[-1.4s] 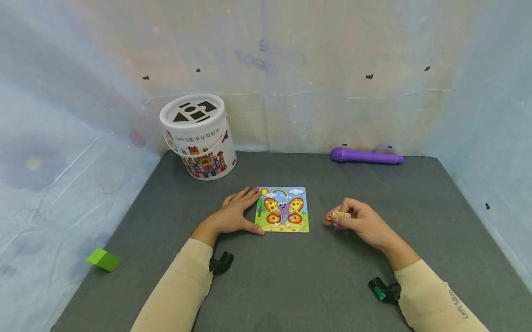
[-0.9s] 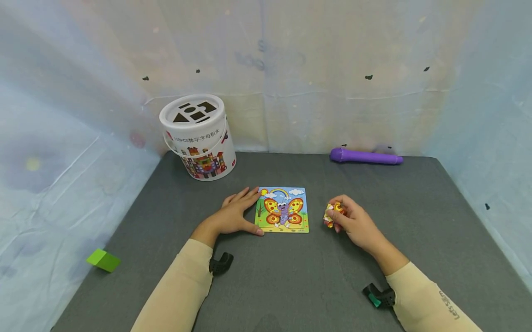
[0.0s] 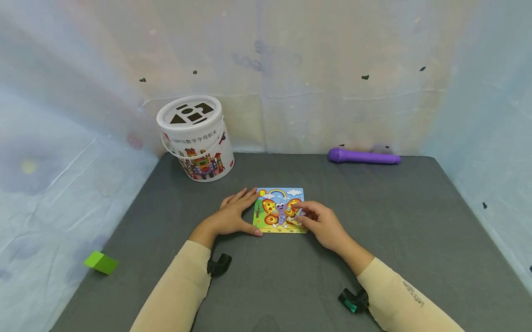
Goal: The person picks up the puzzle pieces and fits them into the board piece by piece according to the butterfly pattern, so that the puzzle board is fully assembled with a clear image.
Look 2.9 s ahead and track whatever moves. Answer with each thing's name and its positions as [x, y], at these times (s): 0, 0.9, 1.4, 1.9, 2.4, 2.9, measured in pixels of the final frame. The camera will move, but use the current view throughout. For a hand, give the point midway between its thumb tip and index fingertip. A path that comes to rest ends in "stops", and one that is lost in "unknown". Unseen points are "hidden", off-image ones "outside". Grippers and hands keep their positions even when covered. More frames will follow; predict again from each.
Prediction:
butterfly puzzle piece: [296, 217] [280, 223] stops
right hand: [291, 214] [275, 226] [266, 245] stops

